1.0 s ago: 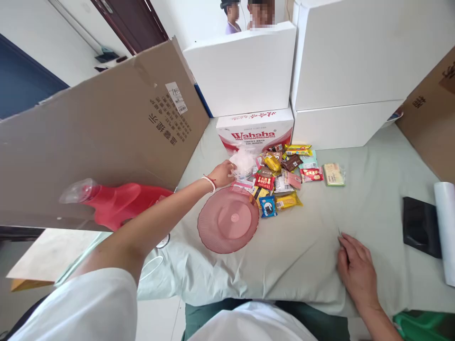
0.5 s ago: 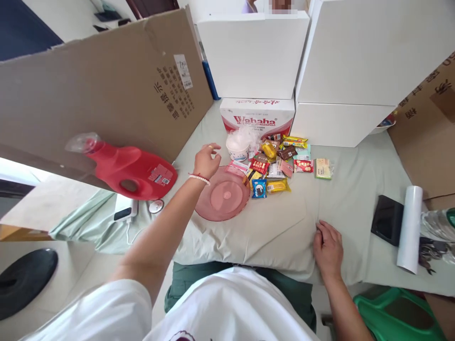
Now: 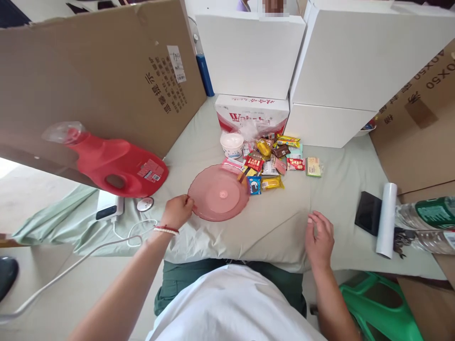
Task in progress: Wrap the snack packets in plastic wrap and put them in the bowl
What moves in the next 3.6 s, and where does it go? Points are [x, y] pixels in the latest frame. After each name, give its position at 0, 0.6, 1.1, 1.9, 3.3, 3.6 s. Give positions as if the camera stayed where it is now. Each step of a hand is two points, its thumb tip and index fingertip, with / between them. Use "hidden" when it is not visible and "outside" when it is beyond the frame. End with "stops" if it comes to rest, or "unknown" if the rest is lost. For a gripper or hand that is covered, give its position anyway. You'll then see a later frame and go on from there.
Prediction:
pink translucent plastic bowl: [219, 193] [327, 186] [335, 155] stops
white paper cup with blue print: [232, 147] [232, 147] [232, 147] [232, 147] [240, 185] [247, 203]
clear plastic wrap sheet: [248, 130] [248, 130] [248, 130] [255, 154] hidden [225, 234]
crumpled wad of plastic wrap: [231, 139] [231, 139] [231, 139] [231, 139] [242, 178] [245, 199]
left hand: [191, 198]/[193, 208] [242, 221]/[245, 217] [198, 252]/[210, 237] [202, 230]/[212, 224] unknown
right hand: [308, 220]/[304, 215] [335, 209]/[336, 205] [313, 163]/[311, 170] [273, 164]/[277, 167] [248, 196]/[245, 194] [252, 219]/[247, 215]

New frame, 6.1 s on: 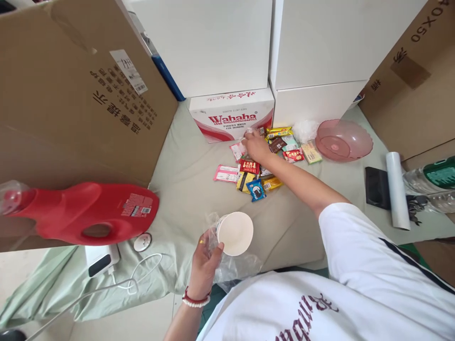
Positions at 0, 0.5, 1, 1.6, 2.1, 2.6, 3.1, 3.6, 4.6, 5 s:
white paper cup with blue print: [234, 233] [238, 230] [243, 227] [342, 198] [404, 78] hidden hidden hidden hidden hidden
clear plastic wrap sheet: [233, 267] [238, 265] [244, 263] [266, 251] [255, 241] [246, 232] [252, 251] [235, 240] [271, 231] [269, 232]
clear plastic wrap sheet: [249, 135] [309, 100] [304, 117] hidden hidden hidden hidden hidden hidden hidden
right hand: [247, 144]/[244, 144] [317, 103]/[316, 99] [296, 118]/[302, 115] [353, 224]/[347, 220] [398, 91]/[401, 85] [378, 114]/[379, 116] [283, 227]/[279, 209] [247, 244]/[249, 235] [300, 205]/[299, 207] [292, 231]/[288, 223]

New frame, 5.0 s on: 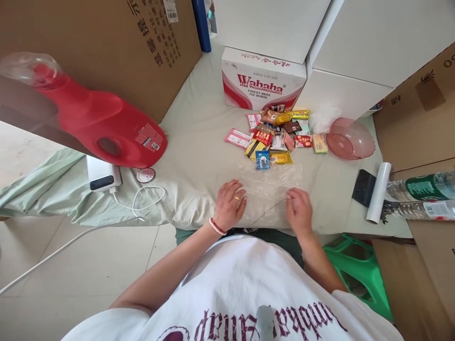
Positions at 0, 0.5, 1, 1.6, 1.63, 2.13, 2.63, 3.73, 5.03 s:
clear plastic wrap sheet: [267, 194] [257, 196] [263, 200] stops
orange-brown snack packet: [269, 117] [269, 117] [269, 117] [269, 117] [269, 117] [267, 116] [269, 162] [261, 195] [261, 197]
left hand: [244, 196]/[247, 190] [239, 200]/[239, 184] [239, 202]/[241, 185] [239, 202]/[240, 185] [239, 202]/[240, 185] [238, 202]/[240, 185] [243, 206]/[239, 183] [236, 201]/[235, 179] [228, 219]/[230, 221]
right hand: [286, 199]/[284, 193] [265, 204]/[259, 203] [252, 161]/[249, 153] [255, 140]/[255, 134] [254, 141]/[254, 135] [270, 118]/[272, 115] [274, 154]/[271, 149] [266, 202]/[256, 188] [267, 202]/[261, 191]

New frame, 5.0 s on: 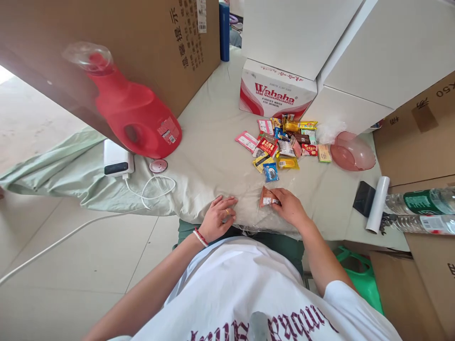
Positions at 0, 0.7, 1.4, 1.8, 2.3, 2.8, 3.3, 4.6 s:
clear plastic wrap sheet: [256, 210] [256, 210] [256, 210] [256, 210] [261, 206] [259, 193] [252, 185] [273, 200]
orange-brown snack packet: [268, 197] [259, 197] [255, 196] [263, 197] [263, 196] [263, 196] [258, 190] [271, 200]
left hand: [234, 216]/[236, 218] [230, 221]/[237, 207] [235, 208]/[239, 195] [218, 224]/[239, 205] [235, 197]/[238, 199] [229, 189]/[235, 185] [252, 204]/[259, 203] [259, 208]/[270, 201]
right hand: [273, 203]/[268, 191] [270, 229]/[269, 202] [259, 200]/[254, 189] [269, 210]/[267, 191] [284, 212]/[277, 211] [270, 176]/[273, 164] [260, 199]/[253, 191] [282, 205]/[284, 205]

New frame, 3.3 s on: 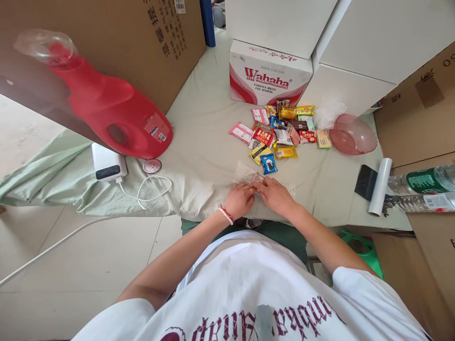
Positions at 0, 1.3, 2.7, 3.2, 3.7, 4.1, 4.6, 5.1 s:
clear plastic wrap sheet: [250, 178] [272, 192] hidden hidden hidden [349, 139] stops
clear plastic wrap sheet: hidden hidden hidden [336, 108] [346, 120] [296, 175] [259, 186] [256, 190]
orange-brown snack packet: [257, 183] [271, 191] hidden hidden hidden [349, 139] stops
left hand: [252, 197]/[259, 195] [260, 201]/[270, 192] [233, 196]/[241, 187] [233, 195]/[239, 188] [235, 195]/[238, 189] [252, 184]/[258, 197] [258, 181]/[251, 182] [243, 182]/[236, 181]
right hand: [259, 191]/[252, 184] [283, 195]/[284, 196] unknown

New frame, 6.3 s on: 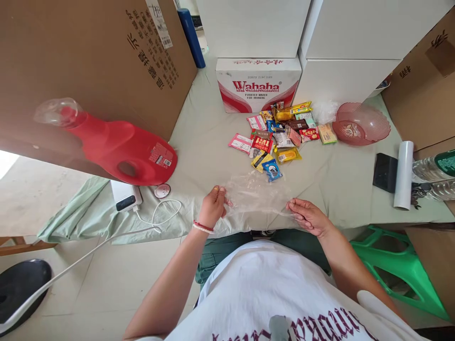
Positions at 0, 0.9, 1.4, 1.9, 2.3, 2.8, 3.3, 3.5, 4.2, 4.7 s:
clear plastic wrap sheet: [257, 196] [286, 202] [298, 212] [259, 199] [257, 197] [258, 189] [263, 188] [264, 189] [266, 199] [255, 195]
left hand: [228, 186]/[227, 195] [268, 182]/[272, 199] [280, 196]/[277, 207] [242, 181]/[237, 187] [240, 183]/[237, 189] [232, 180]/[233, 188] [238, 183]/[236, 187] [235, 181]/[237, 187] [246, 184]/[244, 193] [227, 174]/[228, 185]
right hand: [289, 204]/[288, 209] [267, 221]/[260, 227] [272, 229]/[263, 231] [290, 205]/[281, 204] [269, 195]/[265, 189] [274, 194]/[271, 192] [281, 192]/[277, 195] [282, 192]/[278, 196] [279, 193]/[277, 198] [284, 191]/[285, 195]

